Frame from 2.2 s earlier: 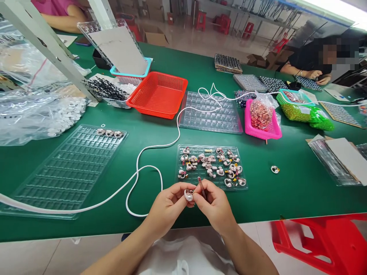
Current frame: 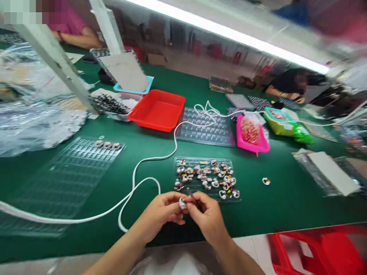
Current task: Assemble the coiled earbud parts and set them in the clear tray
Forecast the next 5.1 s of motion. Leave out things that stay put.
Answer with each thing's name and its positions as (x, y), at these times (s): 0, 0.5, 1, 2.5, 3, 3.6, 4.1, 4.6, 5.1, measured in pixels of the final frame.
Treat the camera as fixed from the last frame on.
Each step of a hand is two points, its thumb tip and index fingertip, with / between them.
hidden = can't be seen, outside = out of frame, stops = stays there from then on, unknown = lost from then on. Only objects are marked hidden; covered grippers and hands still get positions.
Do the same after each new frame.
white coiled earbud: (182, 203) (180, 207) (181, 213) (185, 204) (182, 204) (182, 204) (180, 208) (177, 207) (176, 207)
metal tweezers: (195, 201) (191, 210) (195, 212) (191, 198) (195, 210) (193, 213) (190, 221) (180, 222) (216, 205)
left hand: (189, 205)/(188, 203) (188, 206)/(185, 204) (186, 214)/(183, 209) (181, 210)/(183, 206) (180, 208)/(180, 205) (182, 209)/(181, 206) (181, 213)/(181, 209) (177, 205)/(177, 199) (178, 203)/(180, 203)
right hand: (187, 205)/(183, 206) (187, 211)/(180, 211) (188, 217)/(180, 217) (183, 204)/(186, 207) (187, 211)/(181, 210) (188, 215)/(180, 214) (184, 221)/(177, 216) (185, 222)/(173, 213) (213, 203)/(197, 202)

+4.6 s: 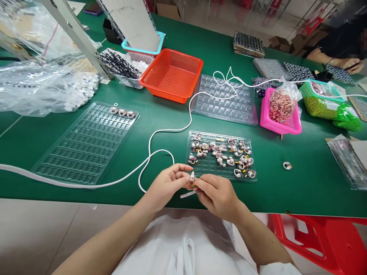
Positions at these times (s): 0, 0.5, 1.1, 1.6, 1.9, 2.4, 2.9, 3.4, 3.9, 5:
metal tweezers: (196, 191) (236, 182) (225, 189) (223, 189) (221, 190) (223, 198) (225, 188) (224, 180) (219, 176) (228, 182)
left hand: (194, 176)/(193, 171) (195, 175)/(196, 175) (193, 169)/(196, 163) (193, 169)/(195, 165) (194, 171)/(196, 166) (192, 172)/(195, 166) (192, 177)/(196, 170) (192, 176)/(195, 170) (192, 177)/(195, 171) (200, 175)/(201, 171)
right hand: (201, 192)/(190, 183) (233, 180)/(215, 176) (216, 189)/(215, 183) (212, 188)/(213, 182) (210, 189)/(212, 183) (211, 195)/(212, 189) (215, 188)/(216, 183) (219, 181)/(218, 179) (218, 174)/(215, 173) (224, 181)/(213, 177)

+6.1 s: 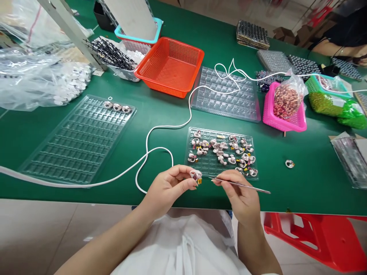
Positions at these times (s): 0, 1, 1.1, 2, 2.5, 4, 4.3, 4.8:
metal tweezers: (236, 184) (233, 185) (233, 185) (234, 191) (226, 204) (228, 193) (224, 197) (222, 197)
left hand: (197, 178)/(196, 176) (197, 185)/(199, 177) (197, 184)/(200, 176) (199, 182)/(200, 177) (196, 179)/(199, 173) (197, 178)/(198, 174) (196, 176)/(198, 172) (191, 174)/(194, 169)
right hand: (223, 183)/(218, 179) (219, 183)/(217, 180) (220, 185)/(218, 182) (217, 185)/(216, 182) (209, 190)/(205, 186) (210, 184)/(210, 181) (208, 186)/(206, 182) (208, 189)/(208, 184)

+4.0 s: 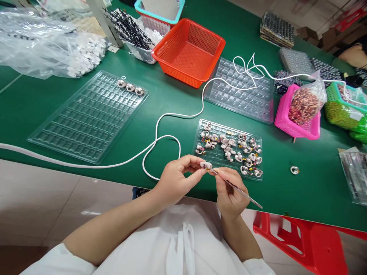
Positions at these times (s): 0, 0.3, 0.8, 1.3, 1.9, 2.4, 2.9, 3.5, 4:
white coiled earbud: (206, 166) (206, 164) (199, 165) (195, 170) (201, 174) (201, 170) (204, 171) stops
metal tweezers: (236, 189) (231, 191) (230, 191) (253, 193) (222, 185) (219, 183) (214, 186) (208, 185) (206, 187)
left hand: (206, 169)/(206, 166) (205, 167)/(206, 164) (199, 165)/(203, 161) (201, 169)/(202, 168) (207, 173)/(207, 174) (208, 168)/(206, 166) (209, 172)/(210, 168) (208, 172)/(213, 172) (209, 177)/(211, 174)
right hand: (217, 178)/(220, 174) (215, 179)/(216, 174) (215, 182)/(217, 177) (240, 188)/(224, 186) (207, 181)/(203, 176) (206, 183)/(201, 171) (209, 179)/(204, 174) (211, 181)/(203, 176) (210, 182)/(203, 179)

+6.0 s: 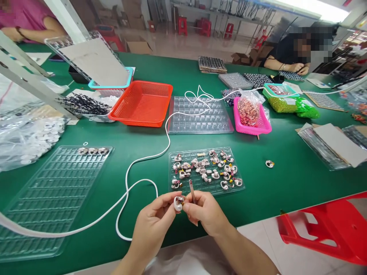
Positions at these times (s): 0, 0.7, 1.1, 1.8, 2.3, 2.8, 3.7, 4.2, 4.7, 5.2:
white coiled earbud: (179, 204) (182, 204) (183, 203) (183, 213) (188, 207) (184, 199) (181, 198) (183, 196) (194, 224) (188, 221)
metal tweezers: (193, 198) (198, 203) (199, 199) (198, 201) (202, 197) (202, 206) (235, 182) (202, 168) (205, 190) (202, 195)
left hand: (181, 201)/(181, 195) (179, 204)/(184, 194) (180, 207)/(185, 197) (184, 211)/(188, 202) (189, 208)/(189, 202) (185, 199)/(186, 197) (182, 194)/(182, 195) (183, 192)/(185, 191) (185, 225)/(195, 221) (180, 219)/(188, 214)
right hand: (181, 203)/(185, 208) (184, 202)/(186, 207) (182, 205)/(189, 207) (185, 213)/(187, 208) (186, 205)/(190, 203) (189, 207)/(185, 197) (228, 181)/(224, 180) (205, 169)/(203, 171) (197, 191)/(197, 194) (191, 200)/(189, 195)

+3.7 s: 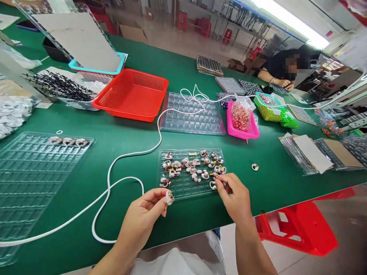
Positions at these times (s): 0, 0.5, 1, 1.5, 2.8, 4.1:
white coiled earbud: (170, 198) (171, 196) (183, 225) (177, 221) (170, 206) (176, 206)
metal tweezers: (224, 183) (193, 168) (196, 190) (192, 195) (192, 201) (190, 198)
small white earbud cover: hidden hidden (185, 191) (179, 195) (175, 204) (177, 201)
left hand: (171, 193)/(171, 195) (173, 192)/(174, 191) (173, 226)/(185, 222) (168, 220)/(178, 215) (170, 202)/(171, 199) (172, 208)/(182, 198)
right hand: (217, 182)/(213, 181) (196, 169)/(194, 171) (187, 191)/(187, 194) (180, 200)/(178, 195) (177, 207)/(176, 206) (177, 204)/(172, 202)

